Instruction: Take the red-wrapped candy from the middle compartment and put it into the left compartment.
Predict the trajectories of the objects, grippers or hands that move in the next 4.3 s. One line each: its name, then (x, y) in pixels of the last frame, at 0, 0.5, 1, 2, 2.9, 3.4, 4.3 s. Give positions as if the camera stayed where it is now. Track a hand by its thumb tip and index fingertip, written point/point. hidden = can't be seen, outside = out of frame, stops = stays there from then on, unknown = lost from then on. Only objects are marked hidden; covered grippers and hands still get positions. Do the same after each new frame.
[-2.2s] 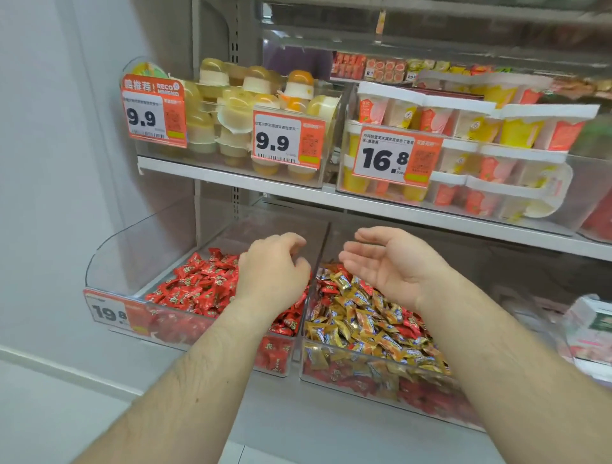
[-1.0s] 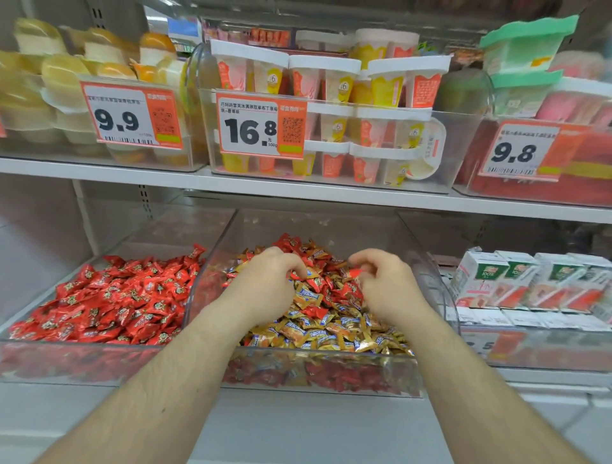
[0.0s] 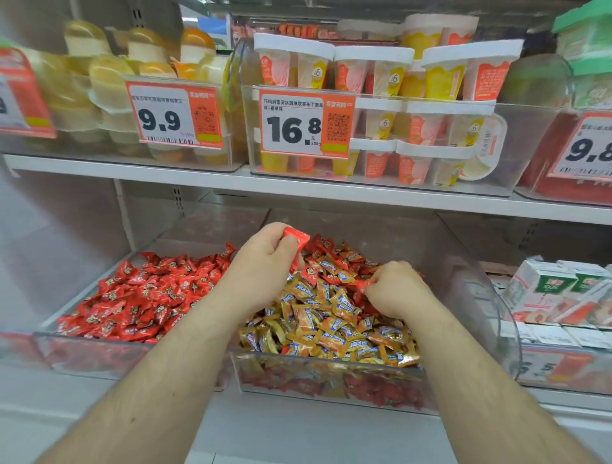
red-wrapped candy: (296, 237) (233, 246) hidden hidden hidden hidden hidden
bunch of red-wrapped candies: (361, 285) (363, 266) (366, 262) hidden hidden hidden hidden
left hand: (289, 234)/(301, 252) (249, 252)/(244, 252) (257, 269)/(267, 266) (129, 275)/(129, 236) (252, 279)/(236, 244) (252, 273)/(250, 236) (380, 289)/(398, 278)
right hand: (372, 287)/(376, 296) (361, 256)/(352, 268) (364, 255)/(364, 261) (176, 233)/(176, 250) (255, 310)/(266, 294) (333, 306)/(338, 289) (415, 291)/(411, 291)

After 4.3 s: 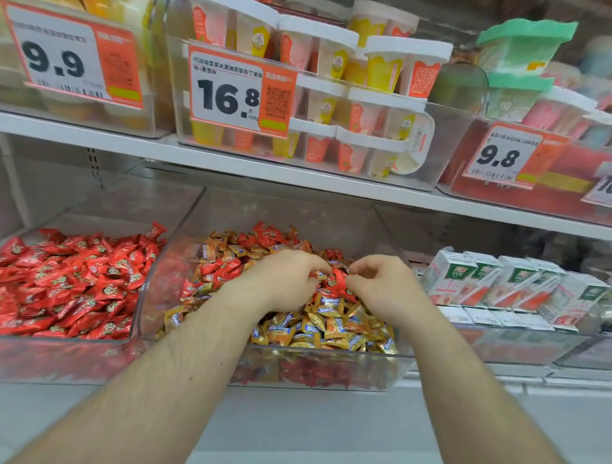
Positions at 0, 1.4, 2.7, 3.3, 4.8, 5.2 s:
bunch of red-wrapped candies: hidden hidden (344, 261) (342, 268) (185, 272) hidden
bunch of red-wrapped candies: hidden hidden (293, 289) (295, 285) (83, 261) hidden
left hand: (314, 274)/(333, 264) (310, 298)/(318, 282) (292, 300)/(303, 300) (305, 294)/(304, 295) (79, 247)/(75, 255) (63, 258)/(44, 222)
right hand: (347, 277)/(343, 277) (348, 295)/(336, 296) (362, 271)/(342, 247) (351, 280)/(335, 257) (170, 273)/(150, 258) (73, 211)/(108, 227)

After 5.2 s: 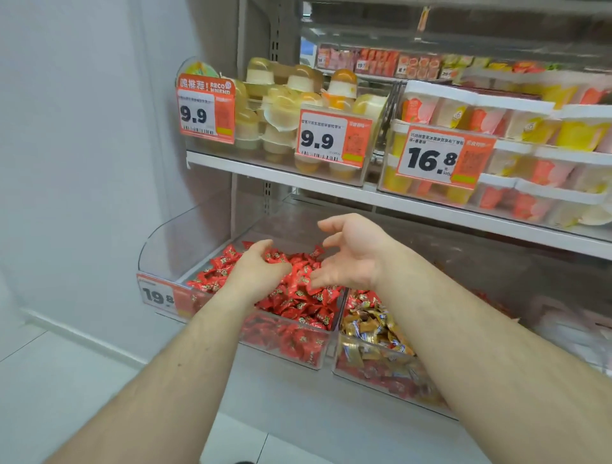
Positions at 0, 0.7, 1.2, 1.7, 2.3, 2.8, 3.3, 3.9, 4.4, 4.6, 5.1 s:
bunch of red-wrapped candies: hidden hidden hidden hidden hidden (418, 318) (411, 290) (427, 307) (402, 269) (408, 283) (417, 277)
bunch of red-wrapped candies: hidden hidden hidden hidden hidden (508, 330) (510, 330) (508, 319) (506, 311) stops
left hand: (288, 264)/(274, 239) (355, 270)/(346, 251) (355, 271)/(350, 256) (372, 270)/(384, 245) (413, 314)/(430, 312) (406, 306)/(419, 310) (400, 282)/(414, 276) (435, 311)/(428, 303) (409, 260)/(421, 264) (423, 276)/(421, 279) (398, 319)/(390, 313)
right hand: (313, 235)/(314, 247) (344, 305)/(345, 297) (373, 313)/(381, 309) (438, 316)/(445, 315) (538, 328)/(510, 299) (510, 335)/(487, 315) (483, 333)/(490, 328) (492, 324)/(489, 321) (488, 300)/(479, 303) (450, 309)/(468, 313) (497, 303)/(512, 321)

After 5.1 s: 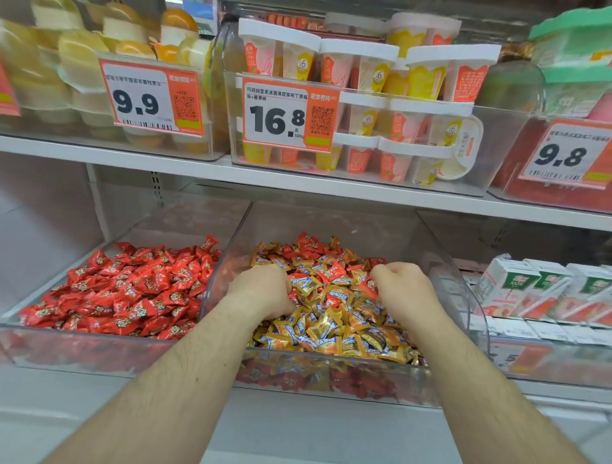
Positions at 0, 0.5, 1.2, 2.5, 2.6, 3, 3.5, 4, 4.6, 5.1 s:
bunch of red-wrapped candies: (385, 279) (385, 280) (193, 248) hidden hidden hidden hidden hidden hidden hidden
bunch of red-wrapped candies: hidden hidden hidden hidden hidden hidden (337, 278) (363, 285) (396, 294) (385, 283)
bunch of red-wrapped candies: hidden hidden hidden hidden hidden hidden hidden (324, 296) (306, 289) (291, 282)
left hand: (290, 304)/(283, 299) (286, 244)/(289, 257) (135, 257)/(141, 257) (233, 270)/(222, 239) (226, 275)/(220, 238) (221, 278)/(221, 241) (285, 273)/(307, 242) (318, 294)/(333, 283) (296, 281)/(305, 269) (307, 254)/(304, 254)
right hand: (377, 271)/(387, 288) (382, 264)/(359, 267) (184, 205)/(186, 237) (255, 287)/(247, 290) (242, 295)/(240, 299) (271, 324)/(284, 314) (324, 296)/(330, 287) (400, 289)/(391, 272) (403, 307)/(388, 297) (364, 257)/(368, 258)

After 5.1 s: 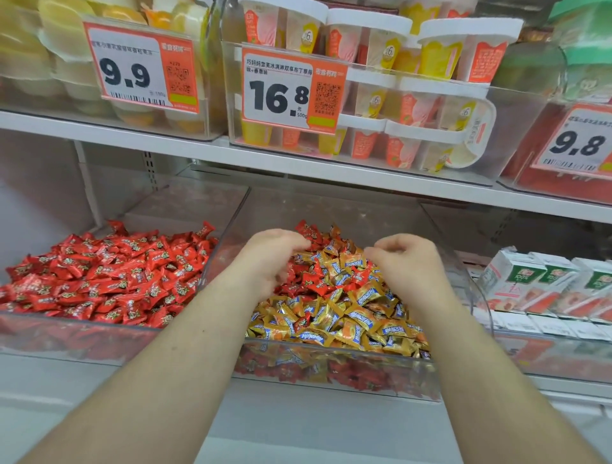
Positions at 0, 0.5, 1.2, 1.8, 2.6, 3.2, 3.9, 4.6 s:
bunch of red-wrapped candies: (387, 274) (377, 263) (374, 271) (361, 274) (185, 240) hidden hidden hidden
bunch of red-wrapped candies: (290, 272) (304, 252) (318, 271) (297, 250) hidden hidden hidden hidden
left hand: (307, 243)/(304, 243) (306, 254)/(300, 262) (325, 287)/(305, 291) (299, 230)/(306, 250) (149, 234)/(144, 245) (151, 222)/(162, 203) (230, 254)/(218, 214) (226, 248)/(240, 211)
right hand: (366, 247)/(370, 248) (370, 273)/(384, 280) (369, 277)/(348, 262) (356, 274)/(356, 277) (174, 248)/(182, 256) (206, 224)/(206, 212) (247, 285)/(268, 253) (302, 288)/(308, 276)

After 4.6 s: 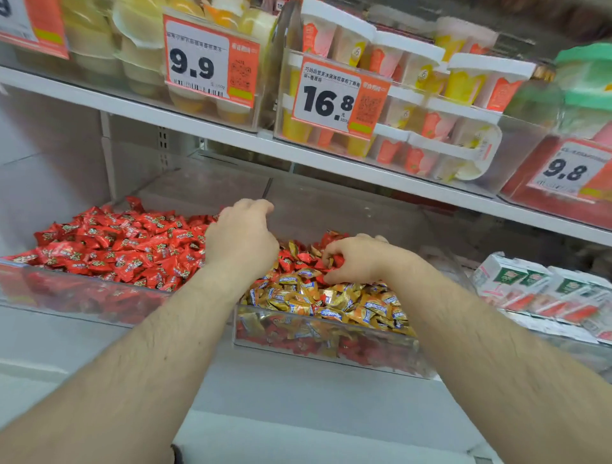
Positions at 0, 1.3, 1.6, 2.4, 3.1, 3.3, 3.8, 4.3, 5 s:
bunch of red-wrapped candies: hidden (349, 252) (344, 254) (358, 239) (346, 213) (305, 188) (172, 210) hidden hidden
bunch of red-wrapped candies: (335, 260) (424, 292) (429, 287) (442, 275) (442, 266) (416, 275) (255, 213) hidden hidden
left hand: (257, 231)/(270, 199) (352, 256)/(357, 250) (333, 246)/(351, 244) (366, 248)/(366, 245) (359, 209)/(352, 223) (314, 185)/(309, 205) (175, 213)/(168, 220) (190, 219)/(194, 196) (258, 243)/(266, 200)
right hand: (319, 274)/(322, 263) (434, 301)/(413, 279) (440, 280)/(420, 273) (435, 276)/(422, 255) (433, 266)/(422, 243) (412, 269)/(398, 256) (240, 194)/(243, 201) (255, 183)/(249, 186) (331, 235)/(327, 235)

